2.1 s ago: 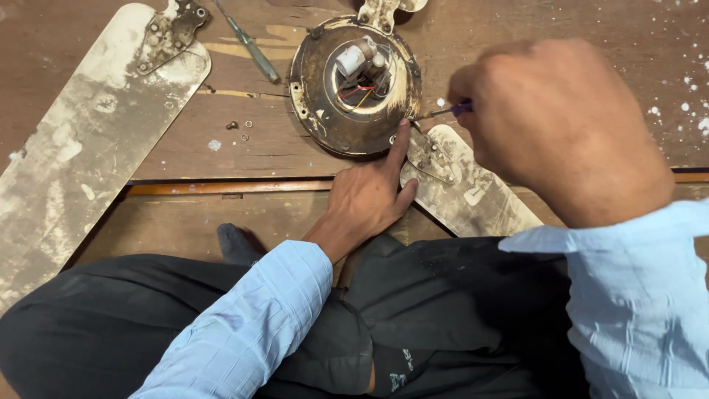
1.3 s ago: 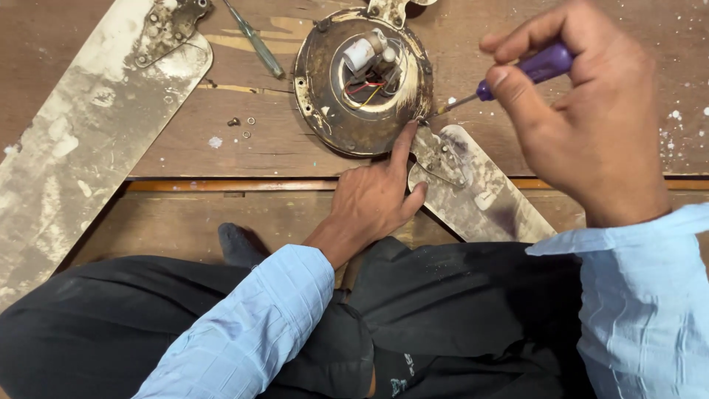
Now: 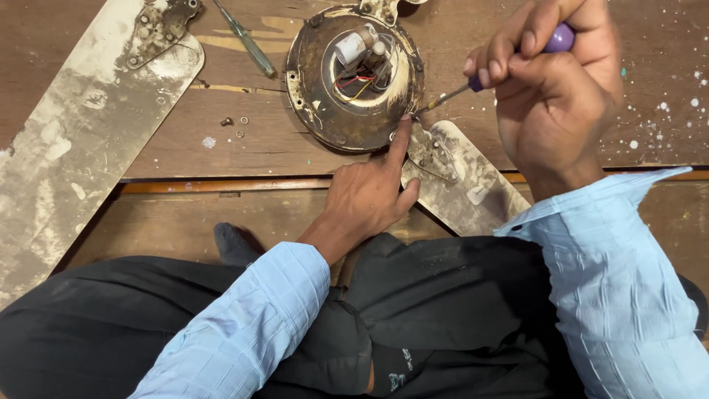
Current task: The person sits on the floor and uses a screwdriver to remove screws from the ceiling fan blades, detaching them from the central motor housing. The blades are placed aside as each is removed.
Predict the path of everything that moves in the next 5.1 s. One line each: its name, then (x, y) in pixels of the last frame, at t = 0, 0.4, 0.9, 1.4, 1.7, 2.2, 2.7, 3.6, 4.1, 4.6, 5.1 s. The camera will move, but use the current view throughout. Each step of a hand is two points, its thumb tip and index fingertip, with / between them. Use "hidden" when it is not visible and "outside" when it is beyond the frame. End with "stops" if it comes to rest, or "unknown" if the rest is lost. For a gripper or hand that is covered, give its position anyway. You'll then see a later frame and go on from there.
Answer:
purple-handled screwdriver: (479, 81) (480, 87) (482, 82) (480, 81) (473, 97) (463, 109) (506, 99) (498, 115) (483, 121) (496, 114) (502, 113)
right hand: (526, 61)/(539, 54) (550, 67)/(542, 64) (562, 69)/(549, 74) (575, 21)/(535, 68) (576, 44)/(529, 100) (568, 4)/(536, 108) (521, 65)/(554, 78) (506, 106)/(512, 95) (470, 136)/(495, 108) (511, 125)/(510, 105) (515, 122)/(526, 98)

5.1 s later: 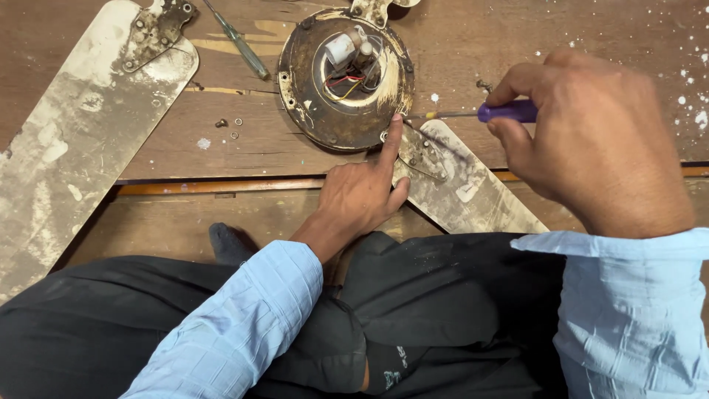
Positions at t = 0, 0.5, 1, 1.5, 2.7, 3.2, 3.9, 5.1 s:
purple-handled screwdriver: (485, 113) (482, 120) (474, 119) (467, 121) (465, 125) (468, 125) (479, 125) (473, 124)
right hand: (497, 122)/(507, 99) (502, 99)/(508, 104) (447, 120)/(470, 104) (469, 138)/(481, 120) (460, 135)/(492, 121) (475, 114)/(497, 112) (493, 103)/(502, 114) (466, 135)/(500, 110)

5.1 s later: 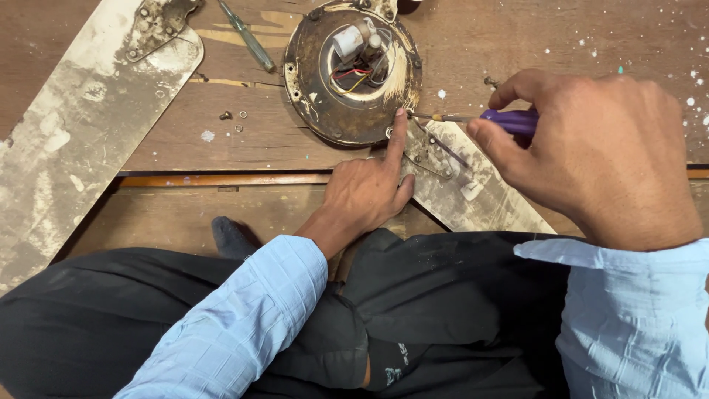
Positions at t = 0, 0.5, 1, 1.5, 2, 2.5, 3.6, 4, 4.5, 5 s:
purple-handled screwdriver: (485, 120) (479, 121) (481, 121) (488, 120) (492, 116) (492, 119) (518, 123) (473, 64) (439, 76) (436, 82)
right hand: (478, 131)/(512, 106) (484, 121)/(493, 81) (500, 115)/(509, 106) (505, 105)/(520, 107) (490, 117)/(508, 94) (501, 122)/(507, 97) (523, 132)/(522, 112) (463, 78)/(475, 108) (417, 123)/(431, 110) (421, 120)/(430, 112)

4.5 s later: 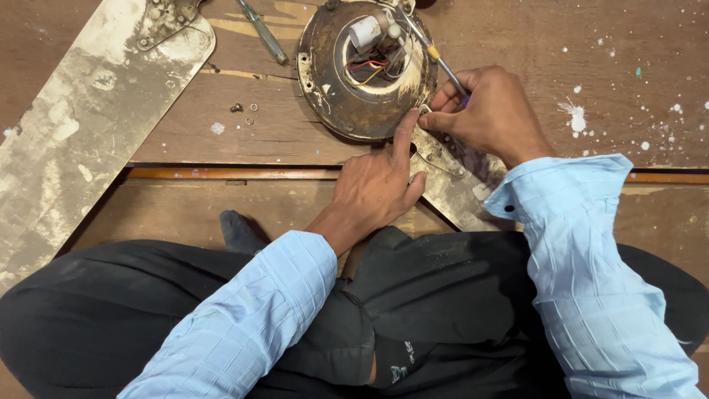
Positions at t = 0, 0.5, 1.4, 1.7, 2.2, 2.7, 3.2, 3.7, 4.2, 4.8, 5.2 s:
purple-handled screwdriver: (450, 75) (447, 81) (476, 85) (473, 95) (478, 93) (517, 59) (510, 67) (502, 82) (433, 105) (323, 77) (341, 90)
dirty cream fan blade: (468, 199) (468, 199) (468, 199) (468, 199) (468, 199) (468, 199) (468, 199) (468, 199) (468, 199) (475, 137) (570, 171)
small metal screw: (424, 112) (423, 113) hidden hidden hidden hidden hidden (251, 71) stops
left hand: (422, 177)/(405, 104) (423, 178)/(406, 106) (425, 121)/(420, 92) (430, 132)/(428, 116) (244, 55)/(241, 47) (220, 67)/(215, 67) (234, 79)/(216, 73) (410, 153)/(400, 131) (433, 133)/(424, 134) (349, 108)/(338, 126) (362, 115)/(331, 122)
right hand: (427, 122)/(441, 110) (431, 119)/(439, 112) (445, 100)/(442, 101) (438, 115)/(436, 118) (448, 104)/(434, 104) (482, 69)/(471, 68) (473, 77)/(462, 73) (488, 73)/(467, 71) (464, 83)/(445, 62) (437, 170)/(488, 83) (449, 171)/(483, 78)

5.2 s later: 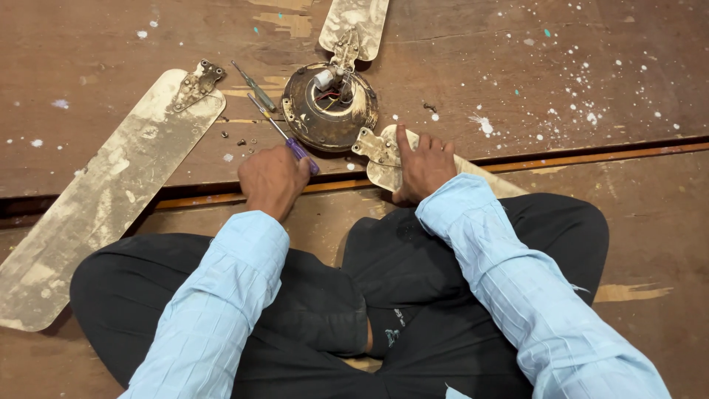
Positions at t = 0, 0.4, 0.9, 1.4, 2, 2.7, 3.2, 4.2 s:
purple-handled screwdriver: (286, 137) (261, 133) stops
dirty cream fan blade: (476, 180) (504, 145) (485, 82) (440, 55) (195, 45) (101, 108) (129, 168) (120, 135)
left hand: (311, 160)/(287, 169) (372, 207)/(366, 109) (366, 175)/(322, 79) (328, 153)/(295, 47) (199, 93)/(85, 7) (97, 223)/outside (106, 277)/outside (280, 101)/(271, 93)
right hand: (395, 201)/(404, 124) (398, 186)/(376, 116) (351, 139)/(347, 108) (332, 144)/(282, 65) (328, 158)/(343, 115) (324, 170)/(337, 134) (327, 171)/(337, 138) (379, 101)/(388, 72)

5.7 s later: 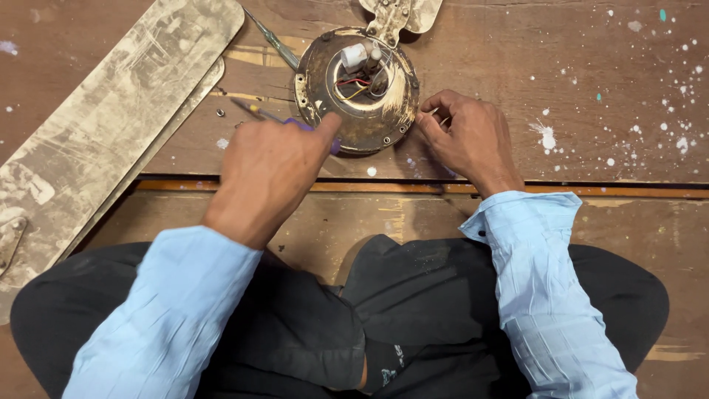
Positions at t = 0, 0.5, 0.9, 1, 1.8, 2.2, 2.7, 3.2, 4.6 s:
purple-handled screwdriver: (288, 124) (403, 128) (470, 86) (473, 88) (424, 111) (441, 98) (505, 39) (525, 53) (494, 104)
round fan motor housing with blade: (357, 91) (357, 91) (357, 91) (367, 96) (360, 84) (359, 76) (370, 72) stops
left hand: (316, 140)/(320, 129) (420, 187)/(408, 194) (366, 159)/(369, 150) (364, 160)/(361, 146) (350, 153)/(319, 99) (353, 147)/(335, 96) (380, 84)/(373, 44) (378, 47)/(388, 26) (312, 87)/(306, 70)
right hand: (422, 115)/(427, 109) (419, 125)/(381, 146) (450, 95)/(446, 101) (456, 93)/(451, 99) (413, 118)/(410, 128) (427, 111)/(422, 116) (494, 55)/(507, 58) (517, 69)/(528, 67) (490, 119)/(495, 121)

